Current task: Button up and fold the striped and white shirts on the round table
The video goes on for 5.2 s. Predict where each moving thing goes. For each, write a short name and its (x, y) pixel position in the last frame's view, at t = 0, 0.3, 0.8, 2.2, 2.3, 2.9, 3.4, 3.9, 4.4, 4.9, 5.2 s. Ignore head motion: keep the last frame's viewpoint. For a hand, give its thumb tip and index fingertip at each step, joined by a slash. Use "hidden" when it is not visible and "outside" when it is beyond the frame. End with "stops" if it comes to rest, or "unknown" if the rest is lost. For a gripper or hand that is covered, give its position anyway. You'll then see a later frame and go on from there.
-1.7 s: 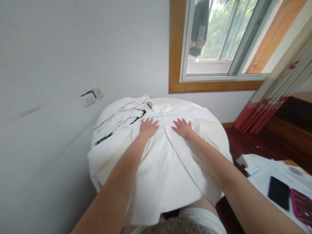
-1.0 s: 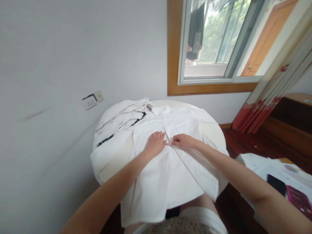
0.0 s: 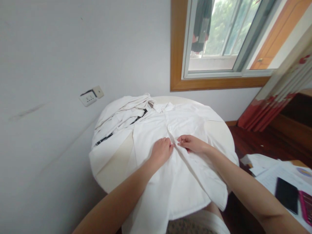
left hand: (172, 145)/(170, 147) (171, 144)/(170, 147) (171, 144)/(171, 147) (170, 143)/(171, 147) (170, 143)/(171, 147) (171, 142)/(170, 147) (169, 142)/(170, 146) (169, 140)/(170, 145) (169, 140)/(169, 139) (179, 178)/(177, 178) (180, 180)/(175, 179)
right hand: (178, 144)/(179, 145) (176, 141)/(175, 140) (175, 144)/(174, 145) (176, 145)/(174, 144) (175, 145)/(175, 145) (174, 145)/(172, 147) (173, 142)/(174, 146) (173, 141)/(175, 146) (173, 139)/(176, 147) (188, 165)/(193, 169) (193, 175)/(197, 176)

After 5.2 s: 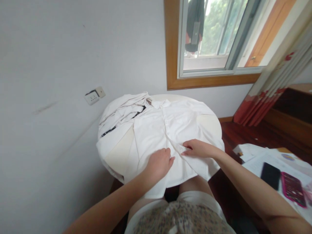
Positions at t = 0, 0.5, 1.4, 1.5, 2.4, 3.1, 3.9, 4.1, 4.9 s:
left hand: (173, 158)/(169, 158) (170, 142)/(169, 147) (171, 147)/(172, 151) (171, 147)/(171, 151) (171, 148)/(172, 154) (170, 149)/(168, 157) (171, 145)/(169, 153) (171, 146)/(170, 153) (152, 127)/(152, 121)
right hand: (183, 154)/(186, 155) (176, 143)/(173, 143) (177, 149)/(172, 146) (177, 150)/(171, 147) (173, 149)/(172, 149) (172, 154)/(173, 154) (172, 145)/(176, 153) (171, 144)/(177, 152) (181, 124)/(180, 119)

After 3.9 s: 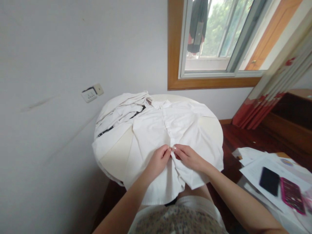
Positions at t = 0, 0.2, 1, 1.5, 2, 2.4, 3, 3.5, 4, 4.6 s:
white button-up shirt: (170, 140) (169, 140) (168, 143) (170, 148) (170, 148) (169, 148) (172, 157) (174, 159) (174, 156) (170, 152)
left hand: (172, 149)/(169, 157) (171, 150)/(171, 157) (152, 129)/(152, 122) (151, 143)/(151, 135) (177, 194)/(182, 161) (171, 190)/(182, 173) (168, 138)/(168, 129) (155, 124)/(154, 125) (152, 120)/(151, 122) (148, 116)/(148, 118)
right hand: (173, 149)/(177, 158) (172, 148)/(178, 157) (182, 126)/(181, 121) (187, 141)/(186, 132) (186, 171)/(175, 146) (192, 190)/(176, 155) (200, 184)/(187, 166) (184, 119)/(183, 119) (181, 118)/(181, 119) (178, 112)/(179, 113)

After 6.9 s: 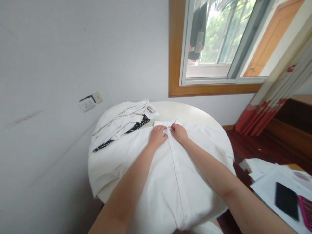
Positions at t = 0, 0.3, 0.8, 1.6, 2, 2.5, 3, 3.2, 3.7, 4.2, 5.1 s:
left hand: (165, 134)/(167, 130) (165, 130)/(166, 130) (166, 132)/(168, 128) (154, 130)/(153, 125) (156, 127)/(153, 127) (155, 126)/(152, 126) (153, 128)/(151, 127) (155, 126)/(156, 121) (155, 124)/(155, 123) (158, 123)/(159, 120) (172, 132)/(171, 127)
right hand: (172, 130)/(171, 128) (172, 130)/(171, 129) (178, 127)/(175, 124) (177, 128)/(177, 124) (172, 131)/(173, 125) (167, 135)/(164, 132) (167, 136)/(164, 133) (167, 136)/(165, 134) (168, 136)/(165, 134) (172, 129)/(169, 126) (186, 127)/(185, 123)

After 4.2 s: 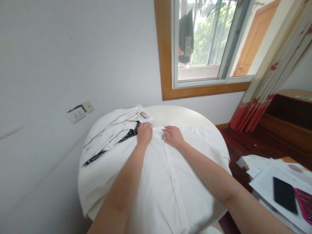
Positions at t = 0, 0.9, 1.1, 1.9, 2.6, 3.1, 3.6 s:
left hand: (152, 128)/(153, 125) (167, 136)/(166, 131) (167, 136)/(166, 131) (168, 136)/(165, 129) (146, 143)/(145, 137) (146, 143)/(143, 137) (157, 148)/(154, 140)
right hand: (166, 133)/(164, 131) (181, 130)/(180, 126) (185, 129)/(186, 127) (179, 134)/(179, 128) (173, 137)/(174, 130) (187, 136)/(189, 130) (169, 156)/(168, 145)

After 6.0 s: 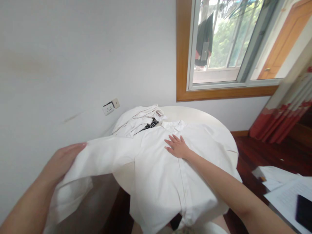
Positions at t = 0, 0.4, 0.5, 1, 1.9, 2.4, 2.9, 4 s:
left hand: (88, 146)/(89, 148) (174, 133)/(174, 135) (185, 143)/(186, 139) (142, 132)/(142, 131) (142, 134)/(141, 135) (144, 133)/(142, 133) (143, 131)/(144, 137) (148, 129)/(144, 131)
right hand: (166, 148)/(165, 141) (176, 132)/(173, 135) (183, 129)/(179, 132) (188, 151)/(177, 150) (207, 156)/(207, 156) unknown

